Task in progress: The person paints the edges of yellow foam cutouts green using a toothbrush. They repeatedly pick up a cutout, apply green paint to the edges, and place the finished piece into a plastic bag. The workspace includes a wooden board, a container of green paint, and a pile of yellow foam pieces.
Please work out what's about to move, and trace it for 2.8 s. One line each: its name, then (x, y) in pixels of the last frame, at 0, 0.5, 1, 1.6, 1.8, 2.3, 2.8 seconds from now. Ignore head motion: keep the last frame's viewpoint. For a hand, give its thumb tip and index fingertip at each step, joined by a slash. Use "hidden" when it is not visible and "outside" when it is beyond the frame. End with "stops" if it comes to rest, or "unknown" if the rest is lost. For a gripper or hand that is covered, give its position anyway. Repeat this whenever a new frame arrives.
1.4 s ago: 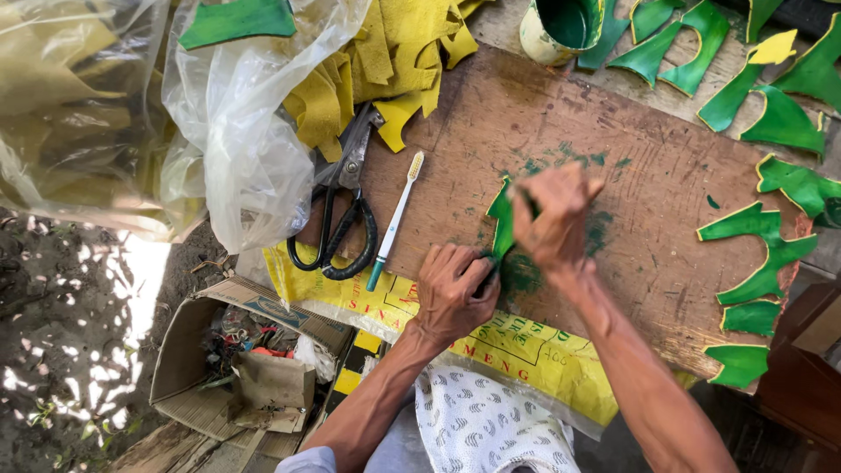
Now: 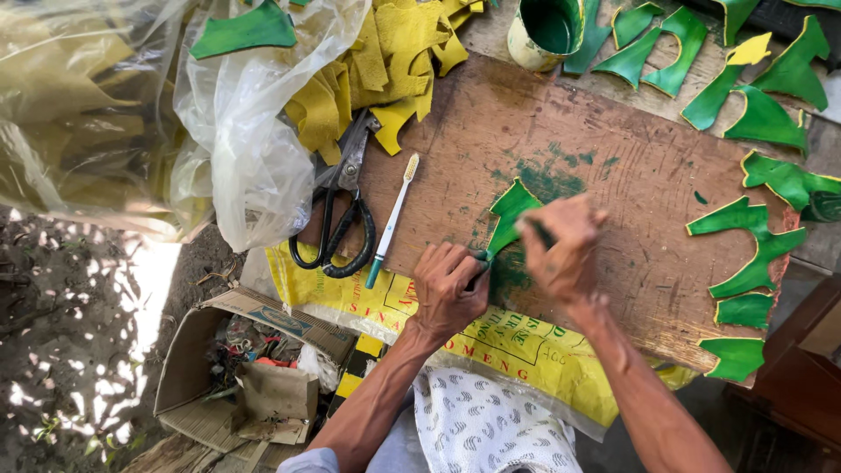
green-painted foam cutout: (510, 214) (502, 216) (504, 216) (510, 206) (514, 206) (546, 234) outside
small green-stained paint sponge: (540, 234) (523, 214) (533, 201) (532, 242) (565, 214) (614, 212) (554, 179)
left hand: (488, 268)/(480, 270) (487, 267)/(478, 271) (485, 267)/(477, 269) (484, 261)/(476, 263) (485, 262)/(475, 265) (510, 268)/(497, 274) outside
right hand: (510, 228)/(516, 227) (514, 187)/(518, 195) (508, 185)/(514, 188) (516, 228)/(520, 229) (532, 207)/(537, 213) (611, 200)/(614, 196) (562, 181)/(563, 168)

